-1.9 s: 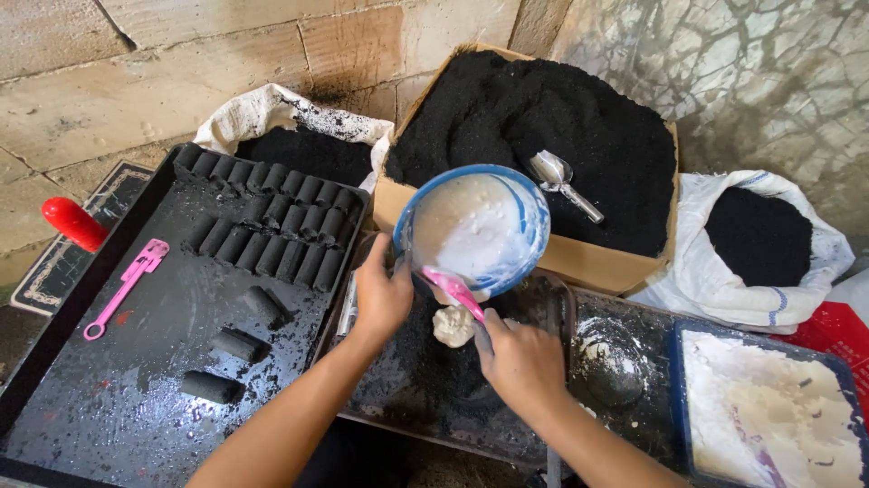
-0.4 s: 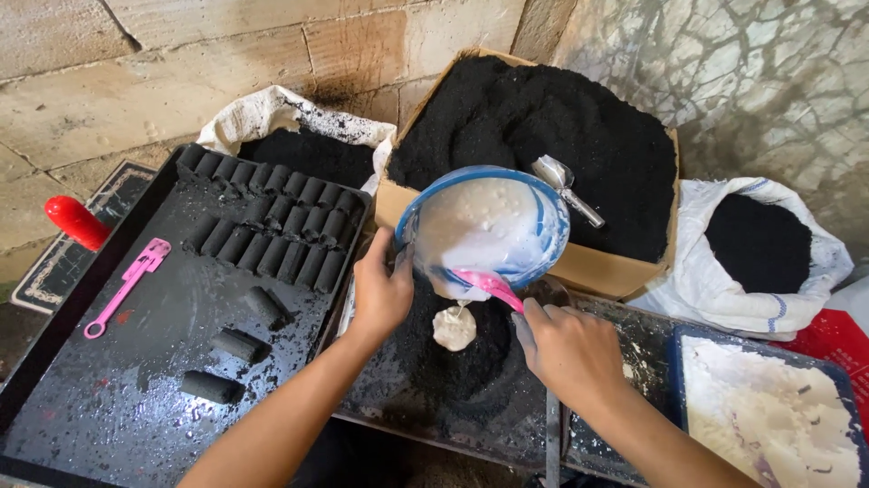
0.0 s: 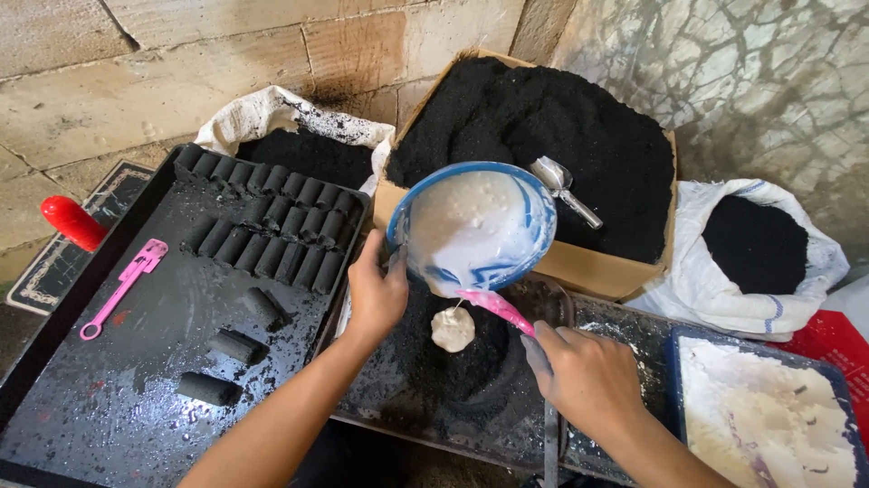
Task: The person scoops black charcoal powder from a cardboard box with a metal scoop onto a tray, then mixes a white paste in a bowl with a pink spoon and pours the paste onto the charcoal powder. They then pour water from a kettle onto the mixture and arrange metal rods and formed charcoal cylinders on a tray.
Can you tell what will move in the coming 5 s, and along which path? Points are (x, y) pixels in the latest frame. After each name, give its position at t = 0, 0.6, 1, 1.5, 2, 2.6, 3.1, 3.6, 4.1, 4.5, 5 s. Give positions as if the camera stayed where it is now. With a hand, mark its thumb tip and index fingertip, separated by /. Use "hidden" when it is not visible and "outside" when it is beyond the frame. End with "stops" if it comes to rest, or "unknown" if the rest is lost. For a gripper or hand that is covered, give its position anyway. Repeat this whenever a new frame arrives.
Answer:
blue bowl of white paste: (472, 228) (452, 225) (432, 213) (423, 202) (413, 205) (399, 206) (401, 211) (407, 213) (418, 220) (460, 263) (512, 288)
pink spoon: (505, 310) (476, 317) (495, 341) (483, 344) (499, 322) (489, 325) (506, 342) (494, 338) (500, 336) (506, 310) (663, 402)
left hand: (403, 249)/(404, 236) (400, 262)/(400, 264) (387, 257)/(387, 258) (376, 246)/(379, 246) (368, 251)/(372, 245) (356, 250)/(359, 239) (359, 255)/(363, 248) (365, 255)/(368, 245) (377, 261)/(380, 256) (415, 298)/(414, 277) (469, 311)/(453, 290)
right hand: (530, 347)/(537, 326) (488, 359)/(500, 343) (512, 385)/(519, 367) (503, 387)/(513, 374) (532, 356)/(541, 351) (507, 360)/(509, 345) (508, 390)/(522, 383) (501, 385)/(516, 376) (521, 382)/(521, 373) (537, 346)/(530, 357) (666, 396)/(622, 388)

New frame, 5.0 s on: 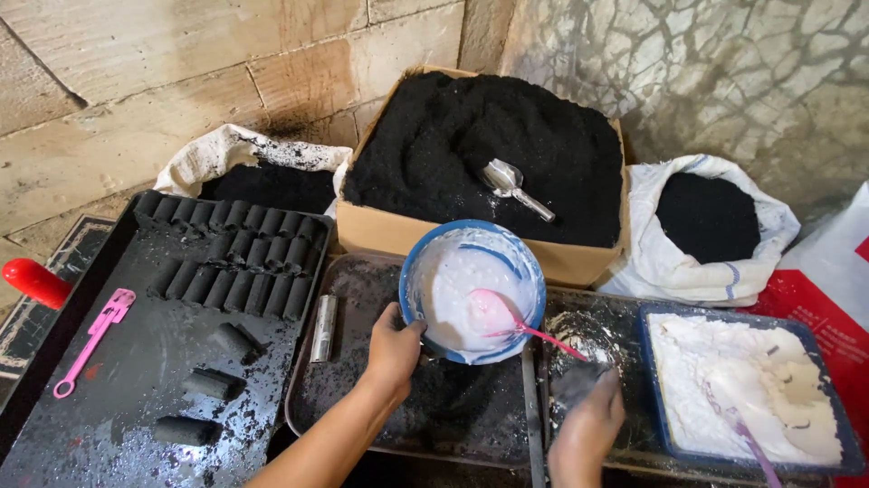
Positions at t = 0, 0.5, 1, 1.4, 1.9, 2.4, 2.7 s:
blue bowl of white paste: (471, 291) (583, 331) (644, 359) (636, 357) (591, 340) stops
left hand: (421, 319)/(407, 300) (519, 352)/(520, 354) (578, 375)/(579, 372) (578, 372)/(571, 359) (563, 377)/(538, 363) (411, 387)/(417, 376) (372, 401)/(374, 385)
right hand: (615, 375)/(574, 373) (601, 390)/(597, 400) (652, 420)/(649, 421) (654, 421)/(652, 422) (623, 417)/(625, 420) (478, 393)/(491, 375) (469, 397)/(477, 379)

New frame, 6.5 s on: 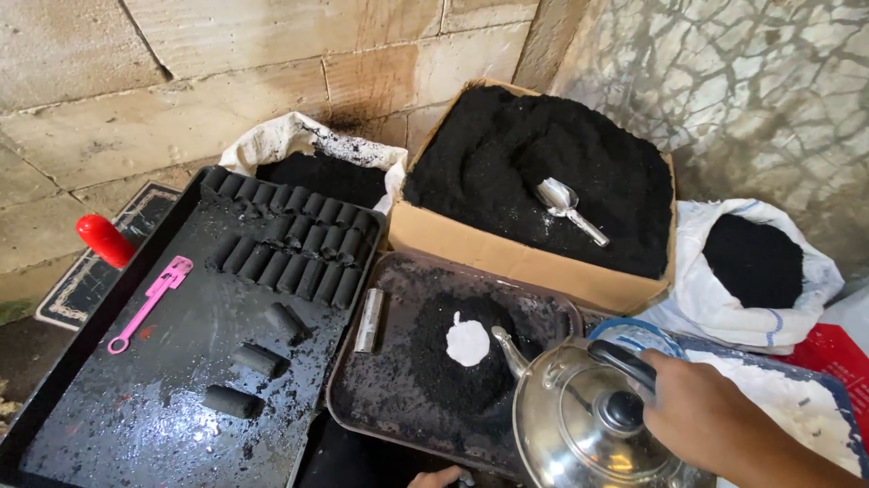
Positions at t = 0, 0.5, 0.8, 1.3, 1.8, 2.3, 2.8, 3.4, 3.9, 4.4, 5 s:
steel kettle: (604, 413) (605, 408) (607, 412) (592, 398) (584, 396) (584, 399) (586, 398) (584, 402) (649, 445) outside outside
right hand: (655, 404)/(641, 362) (644, 384)/(630, 340) (643, 386)/(626, 346) (627, 366)/(609, 323) (615, 363)/(597, 318) (614, 364)/(603, 343) (614, 360)/(603, 337) (603, 361)/(610, 361) (731, 440)/(735, 429) outside outside

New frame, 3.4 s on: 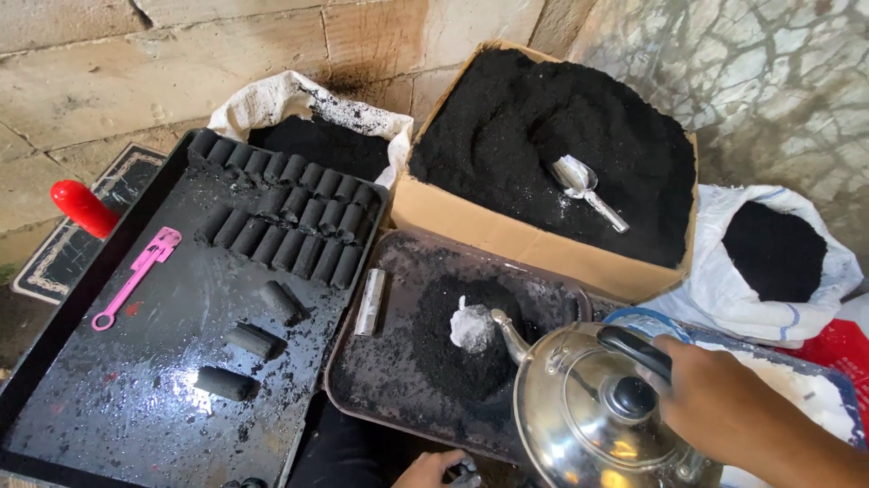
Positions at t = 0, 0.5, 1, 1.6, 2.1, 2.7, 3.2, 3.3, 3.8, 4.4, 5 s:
steel kettle: (611, 405) (674, 451) outside outside outside outside outside outside outside hidden hidden
left hand: (479, 486)/(474, 472) (483, 487)/(477, 487) outside outside outside outside outside outside/(489, 482) (467, 459)/(463, 451) (462, 450)/(460, 442) (386, 336)/(372, 309)
right hand: (645, 371)/(650, 368) (779, 462)/(779, 447) outside outside outside outside outside outside/(687, 484) (545, 416)/(554, 397) (552, 430)/(561, 415) (569, 419)/(595, 405)

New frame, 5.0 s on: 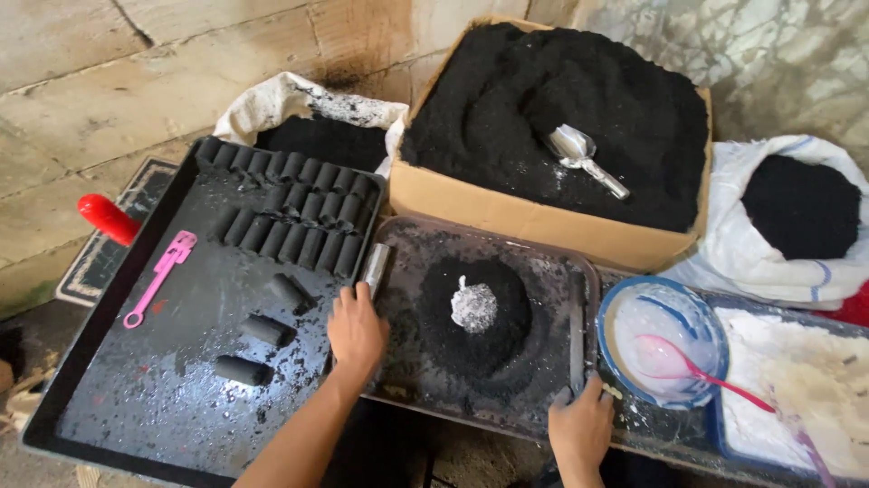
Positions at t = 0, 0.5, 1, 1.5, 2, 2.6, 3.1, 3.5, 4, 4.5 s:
short shiny metal tube: (375, 271) (377, 267) (378, 275) (376, 276) (372, 277) (340, 307) (255, 368) (254, 362) (254, 360) (154, 395)
long dark metal rod: (576, 366) (575, 365) (570, 377) (565, 368) (424, 352) (407, 353) (306, 355) (348, 343) (357, 353) (299, 372)
left hand: (381, 318)/(364, 293) (372, 299)/(366, 288) (377, 315)/(366, 305) (374, 322)/(361, 291) (368, 321)/(354, 295) (332, 345)/(313, 342) (240, 403)/(215, 384) (272, 362)/(251, 390) (267, 369)/(251, 389) (169, 424)/(142, 433)
right hand: (565, 390)/(593, 375) (570, 386)/(586, 384) (567, 381)/(583, 377) (553, 396)/(565, 388) (416, 378)/(426, 368) (389, 389)/(402, 375) (276, 376)/(284, 379) (319, 374)/(341, 366) (335, 391)/(351, 381) (283, 417)/(300, 398)

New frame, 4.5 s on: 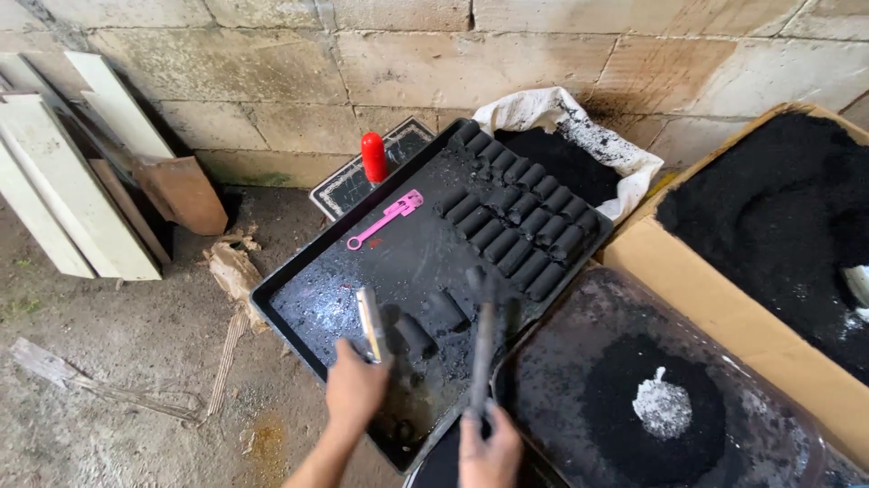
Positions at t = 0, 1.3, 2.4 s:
short shiny metal tube: (371, 324) (351, 288) (351, 288)
long dark metal rod: (481, 373) (375, 304) (370, 320)
left hand: (388, 361)/(363, 355) (309, 335)/(300, 324) (307, 373)/(311, 378)
right hand: (468, 412)/(480, 401) (360, 320)/(375, 318) (405, 391)/(430, 369)

